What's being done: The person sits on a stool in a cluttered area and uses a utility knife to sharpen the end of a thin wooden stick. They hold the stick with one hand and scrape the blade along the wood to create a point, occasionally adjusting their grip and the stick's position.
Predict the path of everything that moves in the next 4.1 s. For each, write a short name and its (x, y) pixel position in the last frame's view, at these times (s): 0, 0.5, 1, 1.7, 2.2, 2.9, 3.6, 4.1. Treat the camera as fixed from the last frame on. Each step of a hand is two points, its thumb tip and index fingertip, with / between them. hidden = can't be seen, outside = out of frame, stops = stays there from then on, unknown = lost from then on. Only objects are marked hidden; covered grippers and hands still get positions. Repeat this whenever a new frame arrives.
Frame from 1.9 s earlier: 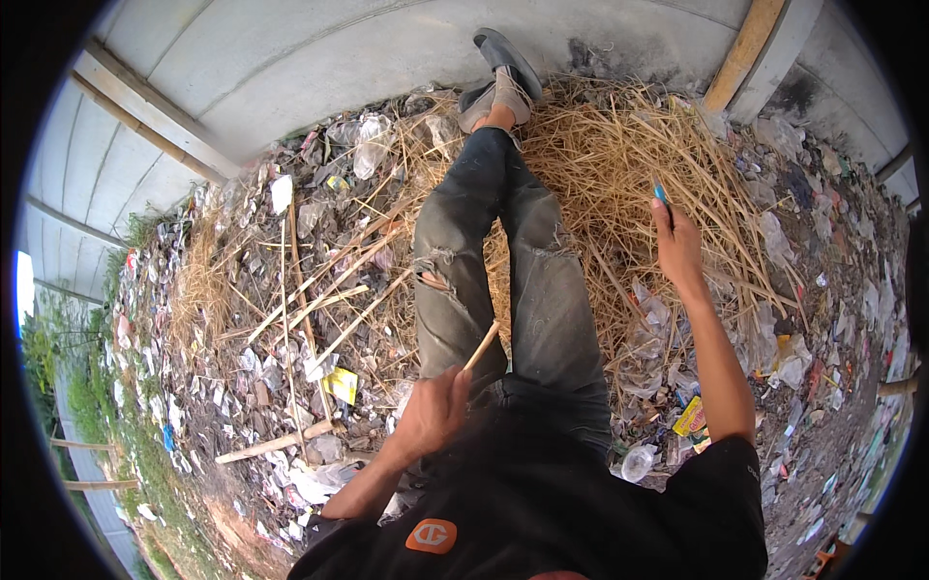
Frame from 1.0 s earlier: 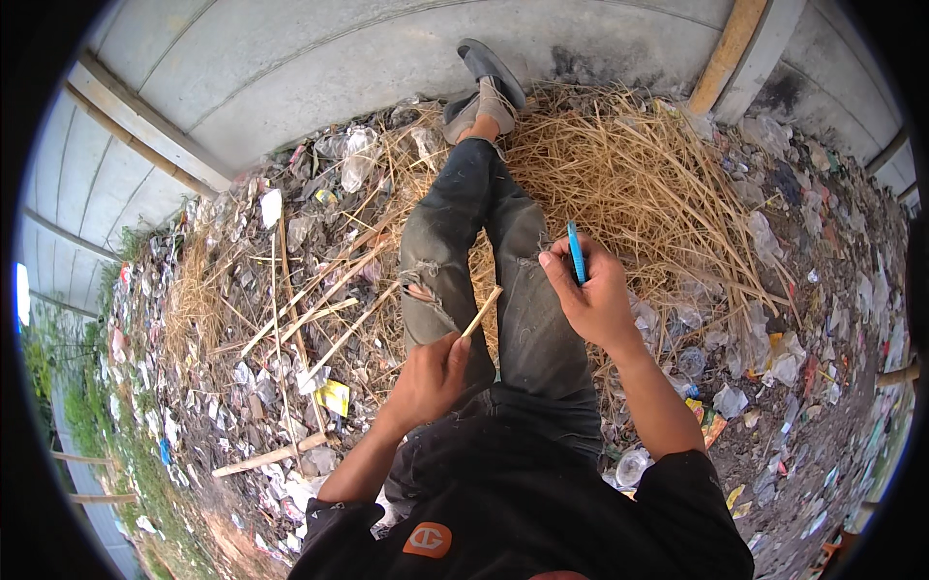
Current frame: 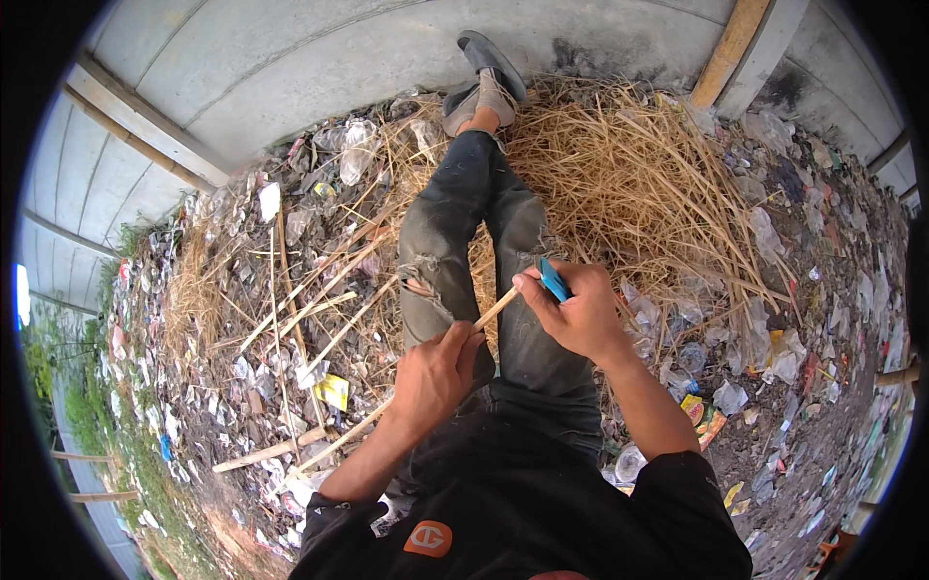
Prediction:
thin wooden stick: (480, 323) (484, 322) (451, 323) (444, 327) (446, 326) (449, 326) (470, 319) (460, 313)
blue utility knife: (553, 281) (549, 277) (605, 230) (569, 235) (551, 241) (558, 277) (511, 291) (586, 237)
left hand: (471, 340)/(465, 337) (479, 339)/(479, 333) (373, 386)/(372, 378) (371, 391)/(368, 384) (377, 393)/(373, 387) (374, 396)/(371, 388) (395, 386)/(391, 379) (388, 384)/(385, 377)
right hand: (524, 279)/(536, 279) (509, 287)/(521, 301) (593, 228)/(591, 246) (565, 237)/(573, 253) (547, 243)/(553, 258) (541, 256)/(547, 283) (516, 274)/(532, 287) (565, 238)/(577, 229)

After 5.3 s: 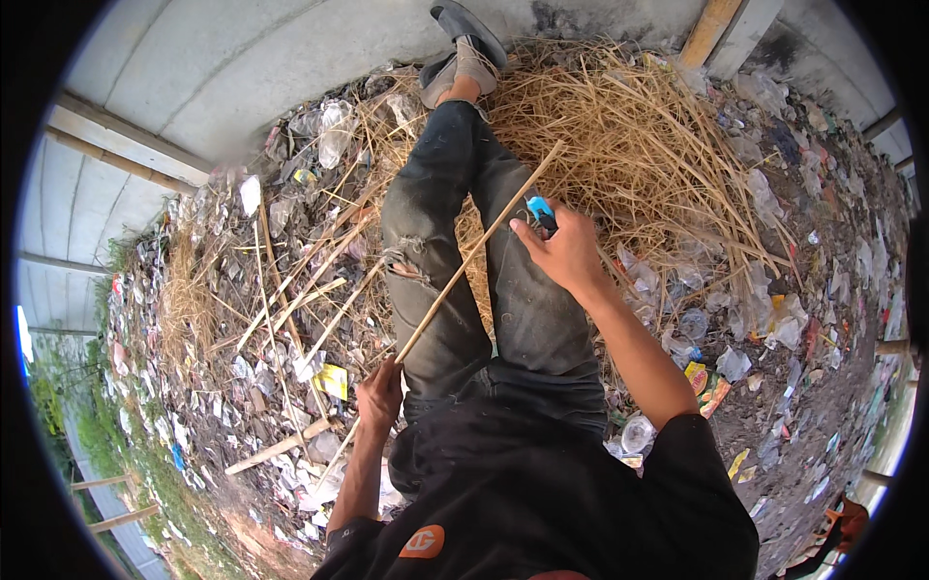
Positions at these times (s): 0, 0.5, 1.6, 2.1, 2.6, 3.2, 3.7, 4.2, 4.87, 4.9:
thin wooden stick: (450, 286) (454, 284) (459, 280) (454, 289) (461, 284) (483, 251) (516, 200) (488, 214) (491, 226) (492, 226)
blue utility knife: (541, 213) (523, 233) (515, 238) (627, 192) (540, 215) (513, 239) (522, 236) (504, 246) (477, 273) (479, 272)
left hand: (398, 366)/(394, 358) (398, 365)/(395, 357) (389, 365)/(386, 362) (379, 371)/(378, 366) (395, 358)/(393, 347) (436, 324)/(435, 319) (434, 329)/(444, 357) (420, 327)/(421, 346) (418, 342)/(409, 359) (418, 342)/(409, 359)
right hand: (519, 224)/(538, 221) (517, 234)/(537, 245) (519, 230)/(537, 238) (608, 166)/(605, 191) (515, 218)/(531, 242) (472, 260)/(486, 263) (486, 251)/(489, 254) (492, 247)/(507, 265) (476, 272)/(500, 271) (476, 274)/(499, 271)

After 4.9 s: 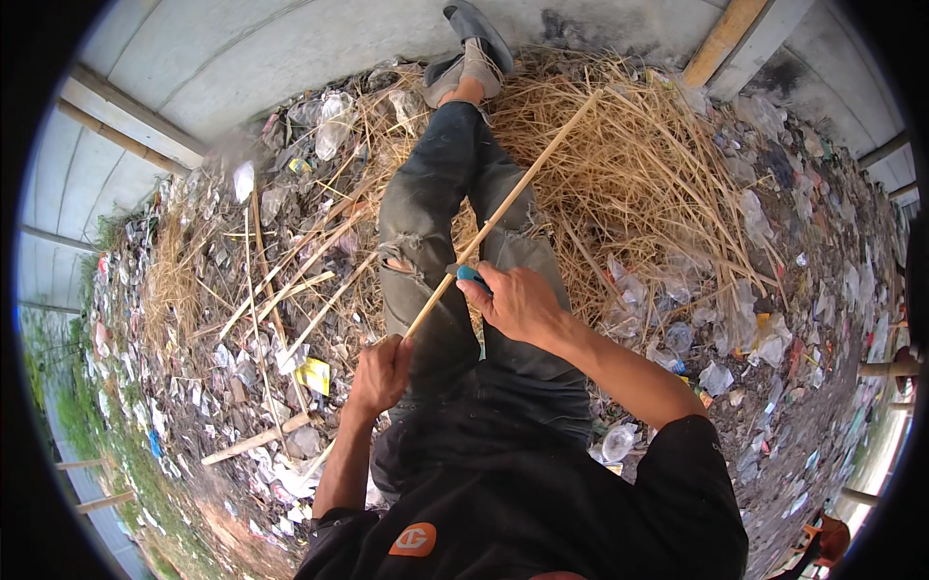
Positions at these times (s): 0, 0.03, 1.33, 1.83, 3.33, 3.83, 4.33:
thin wooden stick: (486, 229) (487, 229) (546, 163) (586, 221) (481, 279) (483, 264) (469, 295)
blue utility knife: (470, 275) (472, 274) (516, 247) (704, 154) (594, 260) (488, 288) (614, 158)
left hand: (406, 342)/(397, 359) (407, 341)/(397, 358) (430, 339)/(435, 378) (397, 379)/(411, 394) (409, 315)/(403, 307) (454, 312)/(450, 301) (426, 343)/(427, 334)
right hand: (470, 274)/(493, 274) (469, 276)/(492, 274) (479, 257)/(489, 268) (704, 109)/(678, 117) (595, 251)/(611, 244) (481, 295)/(512, 302) (600, 168)/(604, 207)

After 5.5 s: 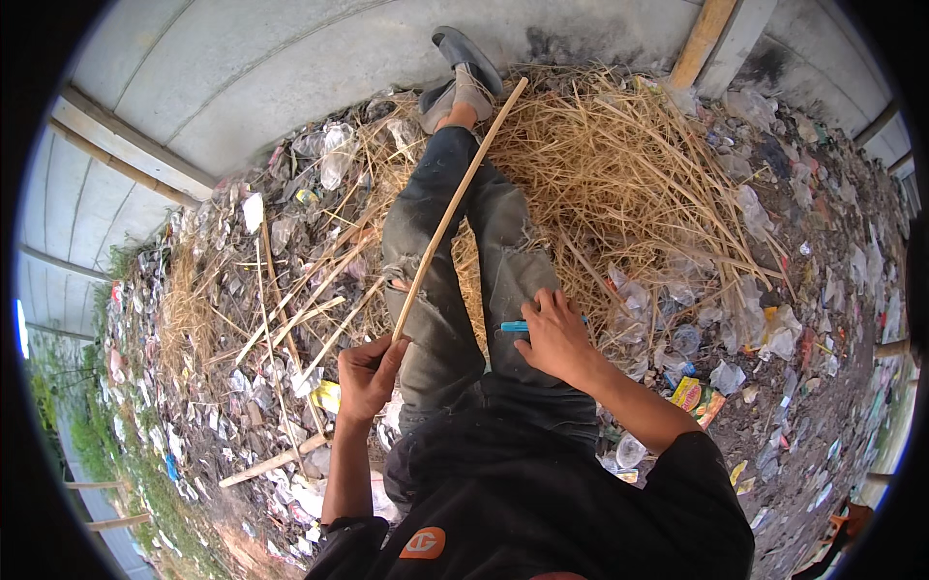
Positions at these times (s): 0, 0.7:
right hand: (520, 337)/(529, 309) (534, 309)/(553, 319)

